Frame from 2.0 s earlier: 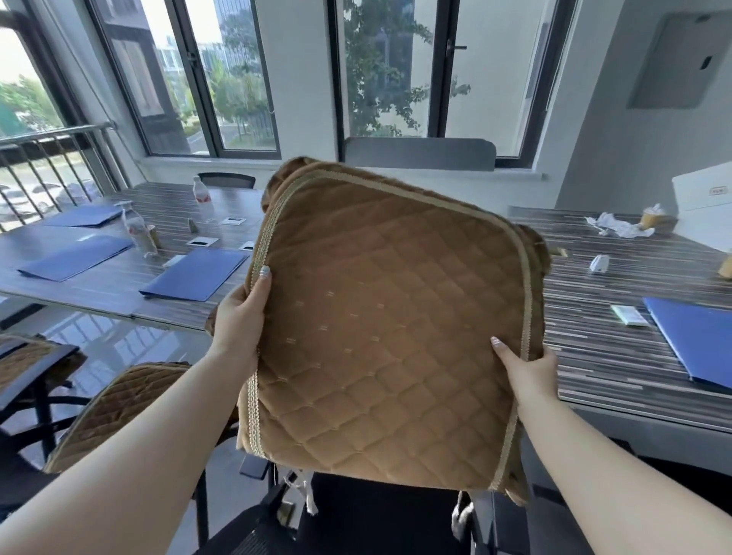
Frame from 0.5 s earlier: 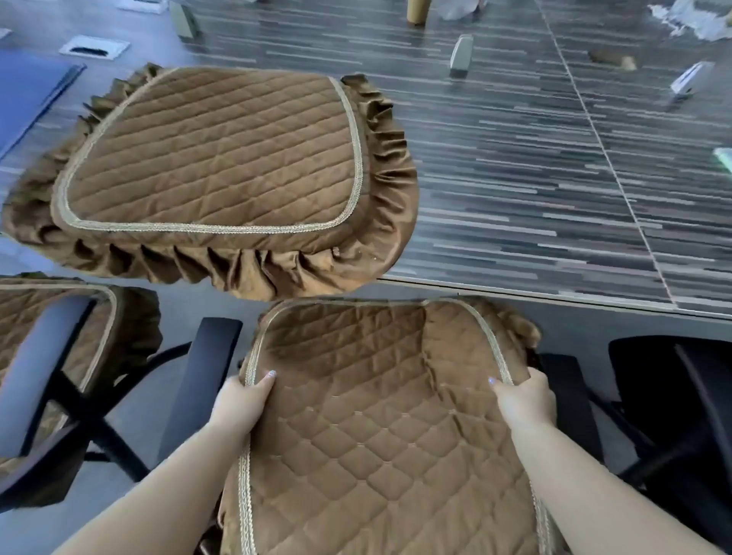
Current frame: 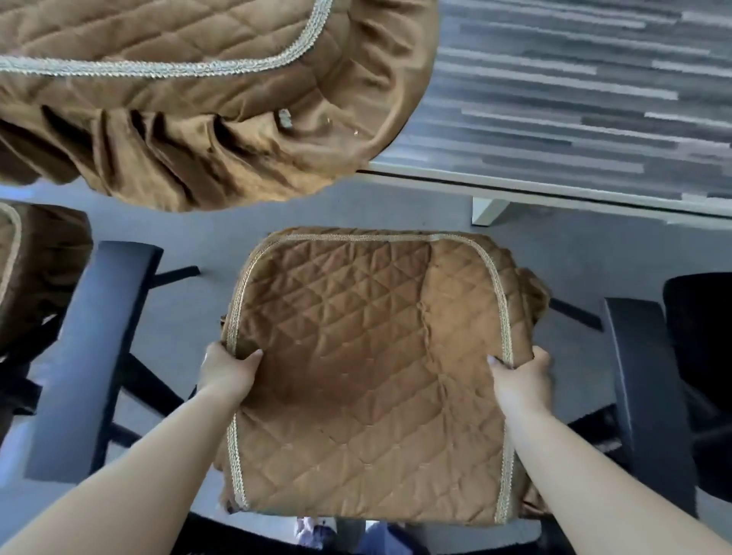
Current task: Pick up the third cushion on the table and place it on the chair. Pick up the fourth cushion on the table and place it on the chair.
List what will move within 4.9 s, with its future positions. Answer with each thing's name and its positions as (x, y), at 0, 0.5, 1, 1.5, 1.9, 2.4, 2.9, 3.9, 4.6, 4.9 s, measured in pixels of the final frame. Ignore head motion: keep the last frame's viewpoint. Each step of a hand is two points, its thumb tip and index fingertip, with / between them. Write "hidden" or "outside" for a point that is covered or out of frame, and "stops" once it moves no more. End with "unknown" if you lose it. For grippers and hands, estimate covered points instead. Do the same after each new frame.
brown quilted seat cushion: (375, 375) (376, 377) (378, 376) (376, 369) (377, 366) (348, 352) stops
brown quilted seat cushion: (183, 63) (183, 63) (183, 63) (183, 63) (183, 63) (183, 63) (183, 63) (268, 85) (269, 145) (365, 197)
left hand: (260, 348)/(233, 351) (268, 370)/(241, 368) (276, 370)/(237, 340) (339, 358)/(327, 299) (336, 427)/(326, 365) (308, 374)/(304, 362) outside outside outside unknown
right hand: (490, 356)/(524, 351) (488, 384)/(516, 385) (484, 379)/(516, 358) (394, 364)/(404, 307) (400, 437)/(400, 377) (390, 398)/(388, 378) outside (243, 44)/outside (281, 76)/(388, 137) unknown

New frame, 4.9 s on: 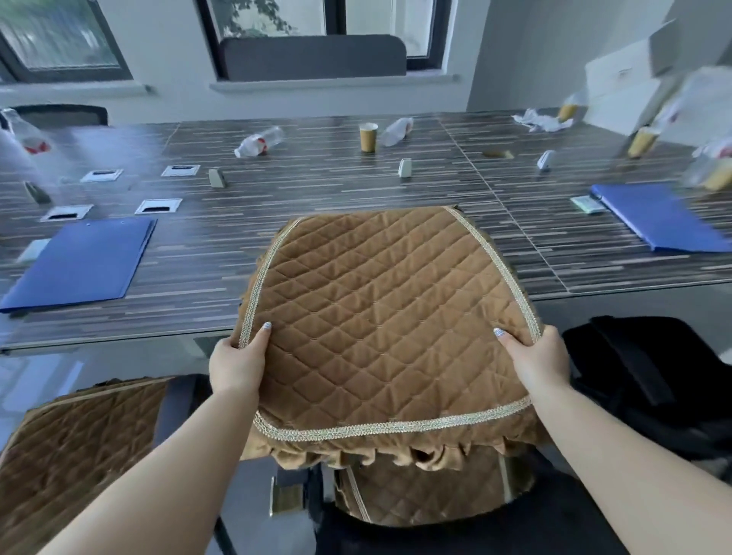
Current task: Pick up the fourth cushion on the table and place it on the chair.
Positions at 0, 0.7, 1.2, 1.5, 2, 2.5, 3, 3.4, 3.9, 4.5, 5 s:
brown quilted seat cushion: (389, 324) (687, 381) (729, 309) outside outside outside outside outside outside outside (691, 350)
left hand: (268, 318)/(250, 334) (582, 368)/(536, 378) (636, 290)/(595, 305) (659, 247)/(616, 266) (706, 287)/(663, 312) outside outside outside outside (727, 357)/(692, 364) (623, 350)/(598, 350)
right hand: (496, 328)/(524, 337) outside outside outside outside outside outside outside outside outside (725, 324)/outside

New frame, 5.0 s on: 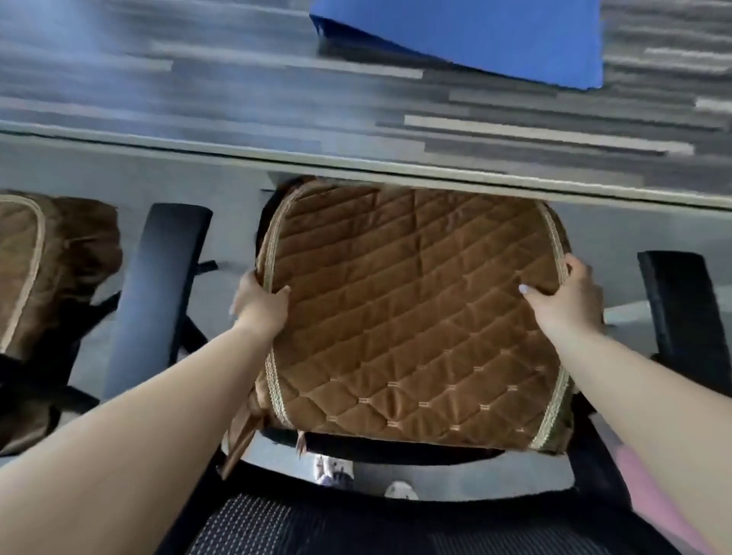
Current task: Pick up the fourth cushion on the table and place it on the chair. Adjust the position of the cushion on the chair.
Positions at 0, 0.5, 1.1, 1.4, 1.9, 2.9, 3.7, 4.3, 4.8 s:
brown quilted seat cushion: (414, 315) (400, 331) (393, 344) (391, 346) (393, 338) (398, 328) (421, 256) stops
left hand: (286, 284)/(261, 274) (288, 335)/(262, 320) (282, 349)/(254, 334) (314, 343)/(284, 294) (366, 315)/(367, 260) (361, 396)/(364, 353) outside unknown
right hand: (526, 284)/(571, 258) (500, 333)/(545, 306) (494, 349)/(537, 318) (484, 344)/(525, 307) (416, 319)/(426, 270) (411, 401)/(422, 356) outside unknown

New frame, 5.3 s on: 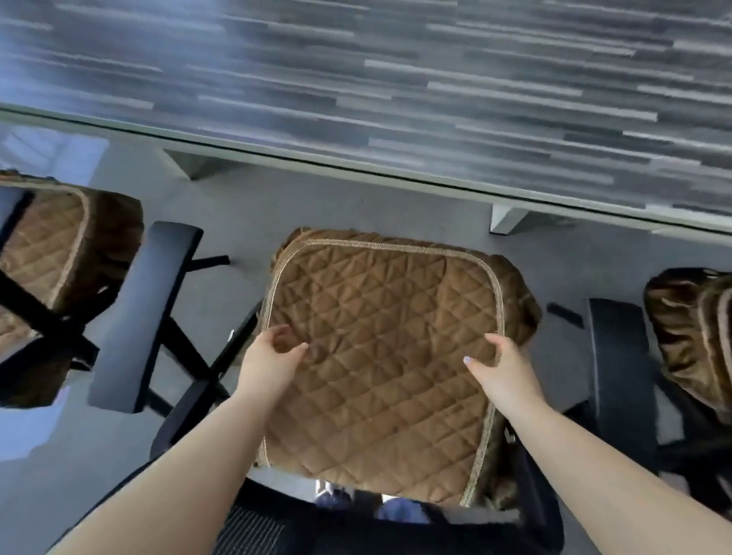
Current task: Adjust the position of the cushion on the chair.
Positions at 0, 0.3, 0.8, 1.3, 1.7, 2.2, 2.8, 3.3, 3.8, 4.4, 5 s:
brown quilted seat cushion: (387, 364) (381, 360) (383, 363) (384, 363) (329, 269) stops
brown quilted seat cushion: (51, 269) (51, 269) (51, 269) (51, 269) (51, 269) (51, 269) (51, 269) (51, 269) (51, 269) (51, 269) outside
left hand: (307, 341)/(291, 328) (308, 340)/(275, 305) (315, 339)/(286, 299) (315, 339)/(287, 301) (337, 339)/(332, 330) outside unknown
right hand: (465, 353)/(484, 331) (457, 368)/(485, 335) (470, 379)/(505, 349) (465, 366)/(498, 341) (369, 356)/(374, 341) (21, 413)/(50, 377) unknown

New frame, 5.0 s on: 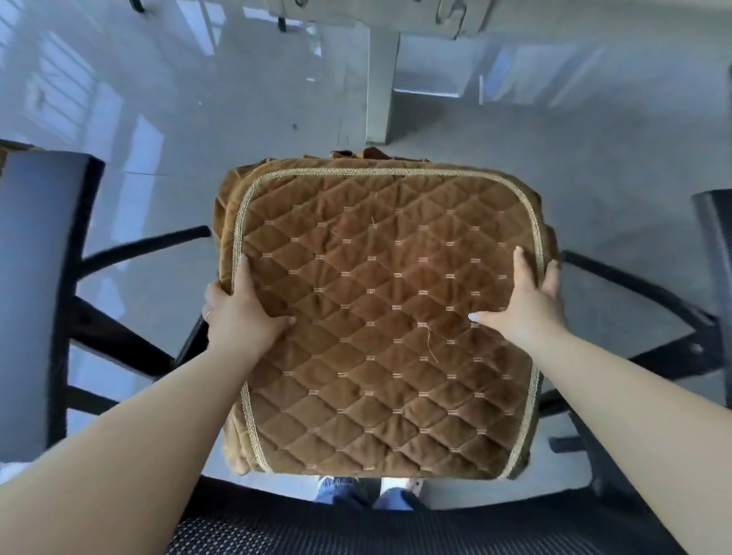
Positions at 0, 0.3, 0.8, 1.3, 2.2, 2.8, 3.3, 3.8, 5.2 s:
brown quilted seat cushion: (387, 320) (391, 319) (392, 318) (314, 213) stops
left hand: (295, 315)/(241, 252) (303, 311)/(253, 247) (307, 315)/(256, 254) (223, 324)/(210, 290) unknown
right hand: (471, 310)/(524, 246) (482, 321)/(537, 264) (483, 321)/(526, 272) (284, 282)/(292, 248) unknown

